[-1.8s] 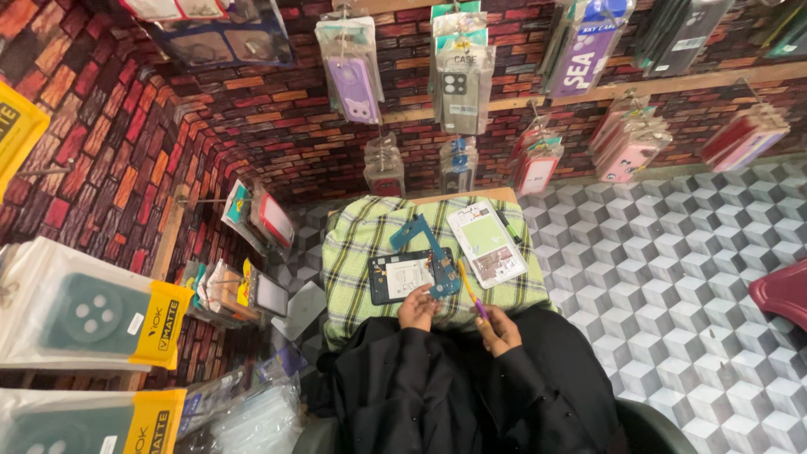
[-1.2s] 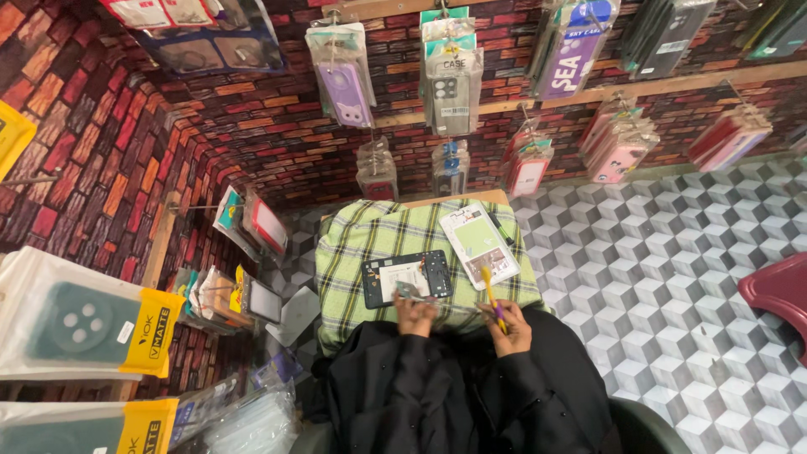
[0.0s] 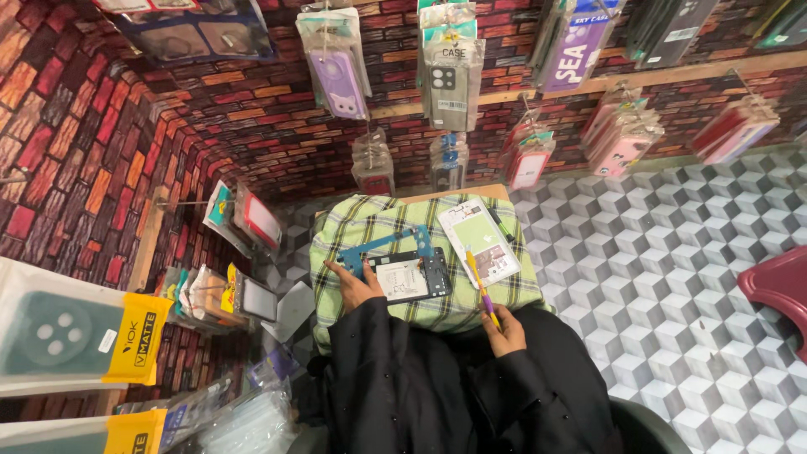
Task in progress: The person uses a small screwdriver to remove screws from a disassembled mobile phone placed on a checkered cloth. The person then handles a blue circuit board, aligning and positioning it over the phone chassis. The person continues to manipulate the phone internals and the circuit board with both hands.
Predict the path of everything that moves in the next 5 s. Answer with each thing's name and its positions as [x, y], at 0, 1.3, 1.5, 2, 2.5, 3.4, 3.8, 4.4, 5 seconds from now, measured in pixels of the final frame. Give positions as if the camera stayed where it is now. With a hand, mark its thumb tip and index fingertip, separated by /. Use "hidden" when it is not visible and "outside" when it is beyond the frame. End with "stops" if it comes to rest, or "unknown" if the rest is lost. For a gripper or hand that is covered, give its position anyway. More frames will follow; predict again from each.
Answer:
blue circuit board: [383, 242] [392, 235] [388, 230] [407, 261] [450, 315] [415, 300] [412, 295] stops
yellow and purple tool: [482, 289] [464, 283] [457, 270] [448, 267] [456, 272] stops
left hand: [366, 264]/[325, 261] [377, 265]/[359, 263] [376, 269]/[361, 260] [385, 278]/[380, 274] [412, 303]/[408, 295] [381, 292]/[406, 276] [413, 299]/[400, 277] stops
right hand: [484, 316]/[483, 307] [476, 312]/[469, 287] [469, 305]/[459, 281] [459, 305]/[457, 277] [505, 286]/[490, 272] [466, 298]/[464, 280] [473, 276]/[468, 272] [472, 264]/[464, 246] [470, 264]/[468, 255]

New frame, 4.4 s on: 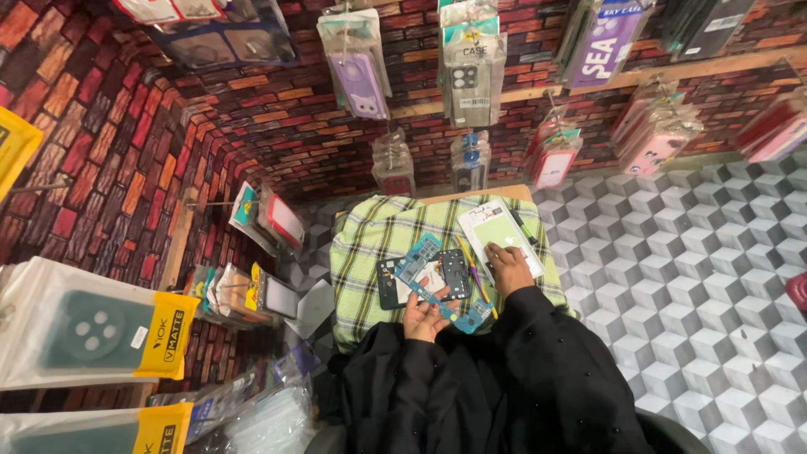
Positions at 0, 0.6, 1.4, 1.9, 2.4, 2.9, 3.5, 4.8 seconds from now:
blue circuit board: [431, 296] [433, 296] [437, 296] [434, 293] [435, 293] [442, 291] [443, 290] [453, 282]
left hand: [437, 303]/[425, 280] [437, 304]/[426, 281] [436, 303]/[424, 283] [433, 297]/[420, 278] [433, 299]/[424, 278] [440, 299]/[432, 279] [441, 299]/[434, 280] [471, 325]/[448, 289]
right hand: [494, 268]/[485, 250] [491, 268]/[490, 259] [505, 268]/[505, 266] [493, 303]/[491, 292] [474, 324]/[481, 303] [471, 328]/[473, 311] [474, 330]/[475, 323] [475, 319]/[477, 320]

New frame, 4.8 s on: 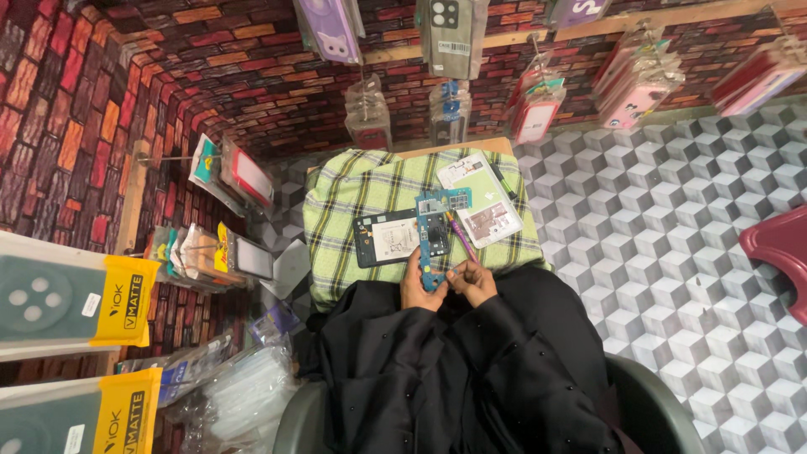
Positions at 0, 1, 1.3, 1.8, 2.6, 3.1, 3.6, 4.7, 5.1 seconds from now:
blue circuit board: [427, 238] [428, 246] [428, 252] [435, 251] [442, 253] [444, 254] [452, 256] stops
left hand: [446, 280]/[423, 245] [429, 262]/[431, 253] [432, 266]/[425, 250] [442, 275]/[428, 249] [447, 274]/[438, 252] [442, 269]/[439, 256] [450, 273]/[447, 256] [454, 279]/[453, 256] [454, 283]/[447, 255]
right hand: [450, 274]/[452, 275] [486, 196]/[489, 192] [487, 197]/[488, 194] [460, 267]/[456, 253] [451, 269]/[445, 253] [451, 267]/[448, 250] [456, 263]/[451, 262] stops

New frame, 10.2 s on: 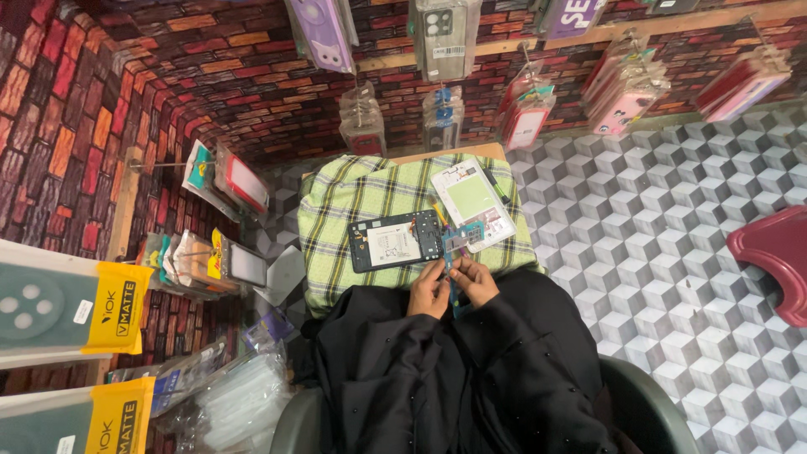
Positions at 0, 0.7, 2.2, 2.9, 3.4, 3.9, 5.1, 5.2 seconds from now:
blue circuit board: [451, 259] [444, 262] [426, 254] [447, 223] [402, 223] stops
left hand: [445, 279]/[444, 259] [445, 273]/[444, 261] [424, 267]/[428, 261] [403, 265]/[383, 246] [364, 252]/[322, 238] [376, 255]/[340, 232] [374, 252]/[354, 228] [374, 253]/[356, 228]
right hand: [451, 272]/[447, 271] [448, 280]/[442, 270] [467, 256]/[477, 236] [490, 251]/[493, 242] [442, 265]/[444, 242] stops

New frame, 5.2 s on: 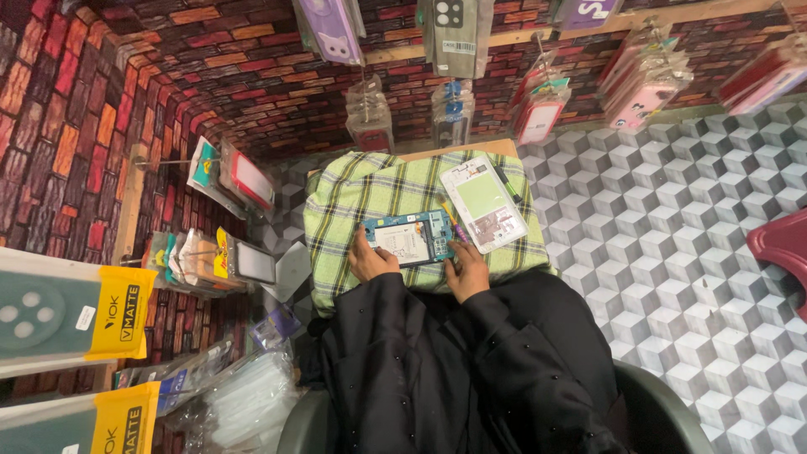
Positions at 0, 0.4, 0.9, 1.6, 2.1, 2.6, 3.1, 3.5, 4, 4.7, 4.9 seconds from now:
small black and green screwdriver: [509, 187] [509, 187] [509, 187] [509, 187] [506, 192] [536, 243] [470, 263] [466, 245] stops
left hand: [378, 252]/[360, 227] [384, 252]/[359, 231] [393, 248]/[362, 232] [417, 251]/[382, 230] [431, 257]/[404, 236] [434, 273]/[417, 245] [437, 270]/[423, 246] [437, 272]/[422, 248] [439, 273]/[432, 248] stops
right hand: [446, 263]/[449, 243] [445, 268]/[446, 246] [446, 269]/[444, 243] [518, 215]/[517, 195] [514, 213]/[510, 202] [544, 242]/[541, 230] [460, 260]/[470, 252] [464, 253]/[481, 226] [460, 255]/[481, 231] stops

